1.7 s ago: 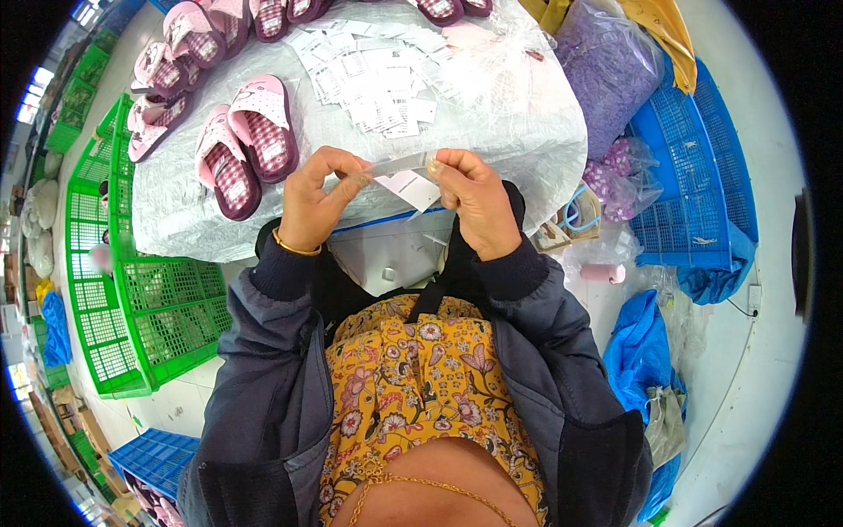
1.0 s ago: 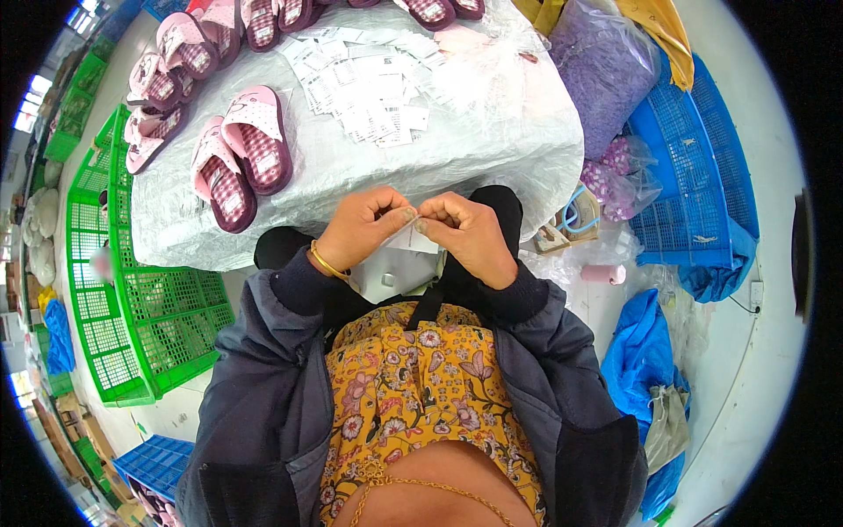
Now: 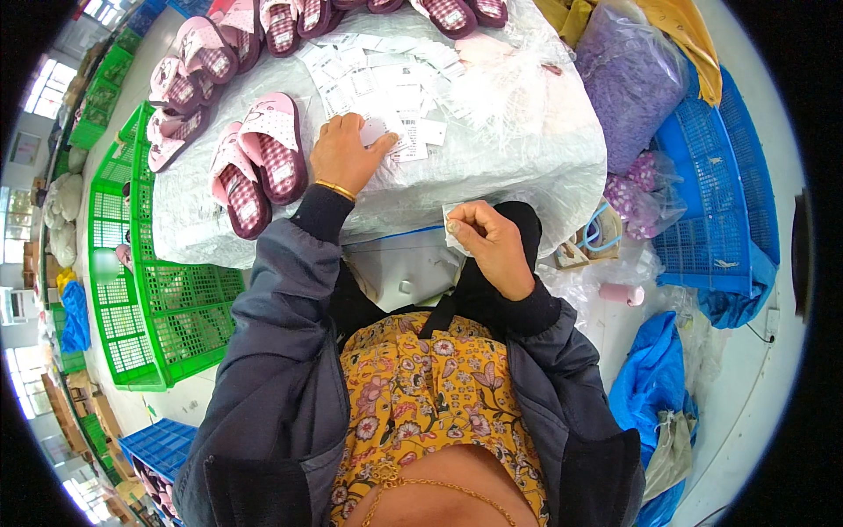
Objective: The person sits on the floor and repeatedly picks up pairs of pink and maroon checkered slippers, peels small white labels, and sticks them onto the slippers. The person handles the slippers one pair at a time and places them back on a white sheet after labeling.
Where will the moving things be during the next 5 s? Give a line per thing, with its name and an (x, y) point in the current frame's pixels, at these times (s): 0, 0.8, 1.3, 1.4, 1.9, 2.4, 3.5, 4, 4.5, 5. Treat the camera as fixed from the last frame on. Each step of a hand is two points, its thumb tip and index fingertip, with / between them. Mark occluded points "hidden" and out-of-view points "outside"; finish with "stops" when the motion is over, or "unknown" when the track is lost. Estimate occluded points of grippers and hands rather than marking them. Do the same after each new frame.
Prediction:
pair of pink checkered slippers: (259, 162) (259, 162) (259, 162) (259, 162) (259, 162) (268, 166) (300, 177) stops
pale pink hang tag: (456, 237) (434, 224) (443, 236) (444, 246) (411, 259) (387, 241) (336, 244) stops
white barcode label: (454, 227) (435, 219) (440, 232) (442, 242) (410, 255) (385, 238) (336, 244) stops
white barcode label: (374, 132) (390, 167) (403, 206) (409, 223) (398, 258) (369, 277) (336, 244) stops
left hand: (386, 139)/(358, 128) (384, 176)/(386, 170) (403, 208)/(406, 197) (401, 211)/(409, 206) (387, 224)/(380, 221) (244, 158)/(265, 135) (284, 137)/(281, 129) (278, 149)/(285, 149) (283, 144)/(286, 142) (274, 135)/(277, 132)
right hand: (452, 226)/(452, 221) (429, 197)/(436, 180) (421, 203)/(423, 190) (421, 212)/(423, 203) (400, 232)/(401, 221) (368, 245)/(365, 239) (301, 150)/(309, 138) (304, 157)/(310, 142) (301, 150)/(307, 138) (296, 151)/(305, 137)

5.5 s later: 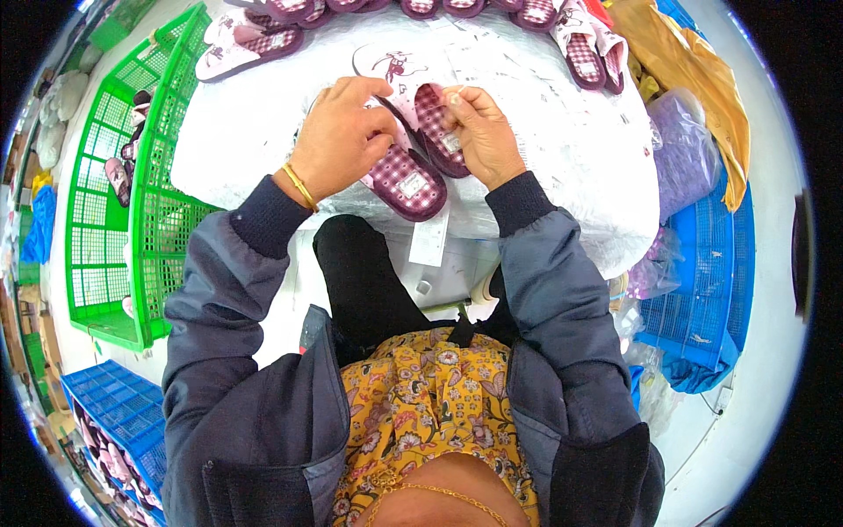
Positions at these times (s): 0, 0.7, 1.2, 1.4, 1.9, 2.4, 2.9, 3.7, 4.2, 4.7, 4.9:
pale pink hang tag: (429, 240) (429, 240) (429, 240) (429, 240) (429, 240) (429, 240) (422, 231) (466, 158) (472, 180) stops
white barcode label: (429, 240) (429, 240) (429, 240) (429, 240) (429, 240) (429, 240) (422, 231) (466, 158) hidden hidden hidden
white barcode label: (429, 240) (429, 240) (429, 240) (429, 240) (429, 240) (429, 240) (422, 231) (466, 158) hidden hidden hidden
left hand: (381, 133)/(386, 126) (377, 145)/(392, 124) (379, 144)/(393, 124) (382, 144)/(396, 128) (384, 130)/(391, 125) (377, 121)/(383, 111) (380, 118)/(386, 108) (400, 145)/(403, 136) (408, 132)/(411, 136) (424, 157)/(417, 154) (420, 159)/(413, 155)
right hand: (449, 102)/(442, 95) (407, 152)/(412, 130) (406, 155)/(416, 132) (405, 153)/(413, 131) (405, 145)/(414, 131) (441, 183)/(456, 174) (433, 207)/(457, 199) (454, 176)/(473, 147) (470, 160)/(473, 147) (457, 151)/(464, 143) (468, 146)/(478, 142)

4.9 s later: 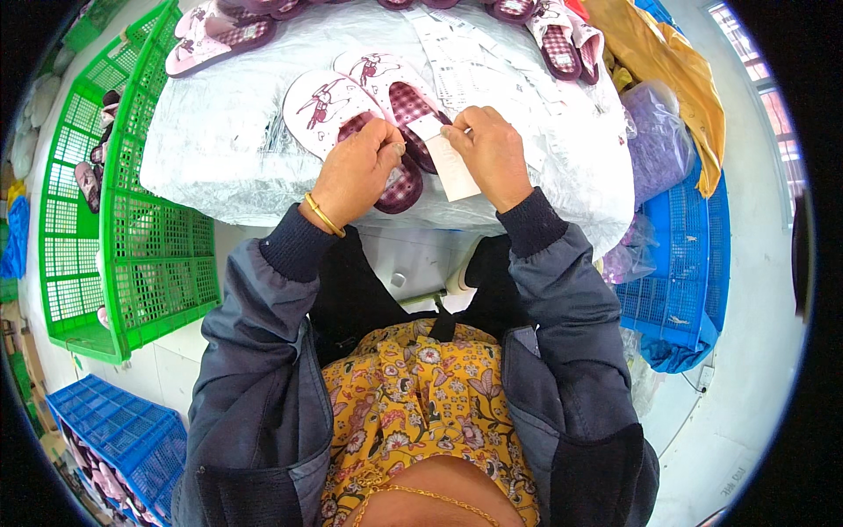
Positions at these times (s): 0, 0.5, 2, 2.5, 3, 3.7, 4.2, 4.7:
pale pink hang tag: (453, 167) (447, 170) (436, 168) (429, 169) (426, 176) (420, 171) hidden hidden
left hand: (398, 149)/(390, 145) (397, 149)/(395, 143) (412, 132)/(415, 128) (411, 134)/(412, 128) (410, 139)/(408, 135) (300, 121)/(294, 116) (287, 125)/(280, 121) (295, 137)/(286, 129)
right hand: (446, 136)/(456, 131) (440, 154)/(446, 147) (436, 137)/(441, 114) (433, 141)/(439, 120) (419, 148)/(423, 133) (388, 107)/(385, 73) unknown

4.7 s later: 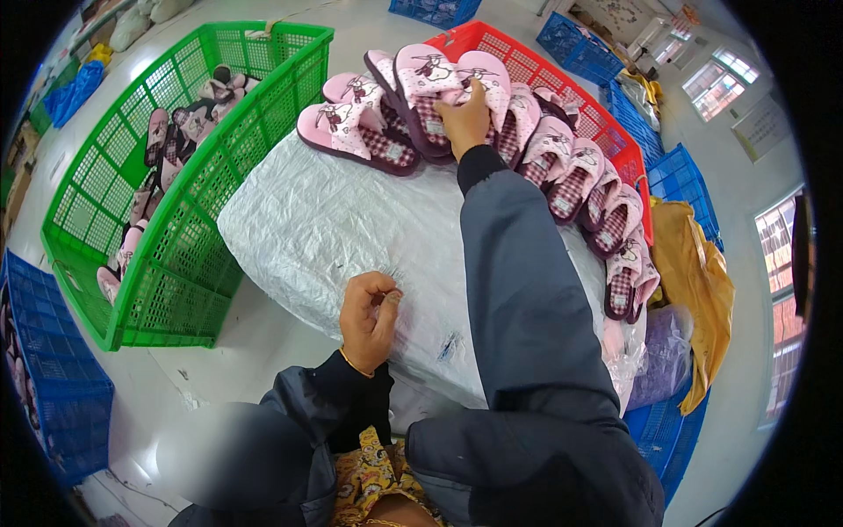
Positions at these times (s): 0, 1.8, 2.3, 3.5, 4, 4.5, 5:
pair of pink checkered slippers: (452, 97) (470, 333) stops
pale pink hang tag: hidden (600, 319) (600, 319) (600, 319) (616, 312) (621, 360) (593, 402)
left hand: (394, 295)/(391, 287) (387, 292)/(386, 265) (410, 300)/(414, 277) (463, 340)/(471, 322) (468, 350)/(475, 335) (562, 371)/(567, 349) (598, 371)/(589, 375)
right hand: (433, 102)/(473, 79) (604, 321)/(615, 319) (595, 322)/(605, 316) (621, 303)/(622, 304) (612, 307)/(615, 309) (618, 352)/(615, 348) (574, 419)/(582, 413)

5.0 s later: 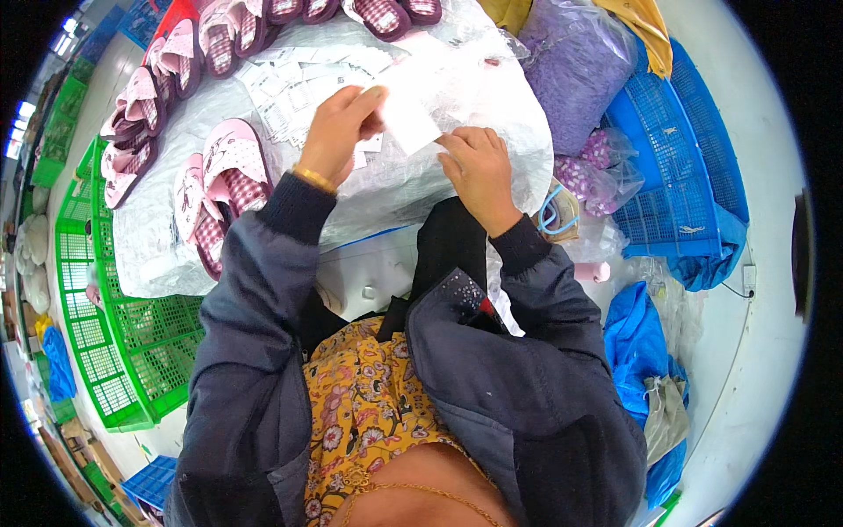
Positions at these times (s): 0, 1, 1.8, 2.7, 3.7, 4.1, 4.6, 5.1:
pale pink hang tag: (408, 121) (460, 134) (457, 183) (419, 231) (393, 237) (383, 239) hidden hidden
thin tag string: hidden (454, 228) (459, 245) (437, 251) (396, 197) (403, 204) (407, 202) (374, 168)
left hand: (379, 92)/(382, 104) (442, 124)/(442, 124) (434, 193)/(440, 177) (419, 211)/(419, 209) (341, 164)/(317, 131) (293, 77)/(258, 75) (264, 81)/(251, 83) (322, 175)/(328, 162)
right hand: (448, 156)/(442, 142) (467, 180)/(462, 169) (459, 182)/(463, 169) (433, 222)/(434, 218) (397, 198)/(396, 198) (403, 201)/(403, 203) (406, 202)/(405, 201) (381, 172)/(385, 163)

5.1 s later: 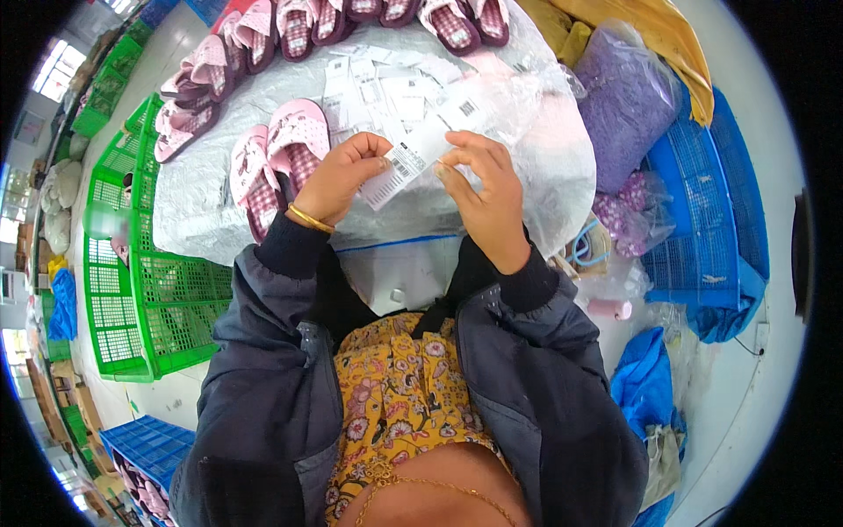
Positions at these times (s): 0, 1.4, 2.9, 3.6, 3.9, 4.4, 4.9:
white barcode label: (395, 174) (416, 237) (433, 242) (432, 212) (438, 221) (441, 231) (445, 226)
white barcode label: hidden hidden hidden hidden hidden (382, 74) (414, 166)
thin tag string: (439, 166) (442, 210) (432, 229) (430, 224) (440, 224) (454, 226) (441, 176)
left hand: (385, 166)/(392, 155) (409, 210)/(417, 203) (419, 236)/(422, 233) (428, 225)/(425, 223) (400, 111)/(400, 98) (379, 86)/(373, 70) (388, 171)/(408, 137)
right hand: (444, 171)/(449, 163) (445, 213)/(447, 204) (434, 238)/(436, 229) (432, 233)/(438, 223) (441, 230)/(445, 217) (455, 233)/(458, 219) (447, 180)/(449, 170)

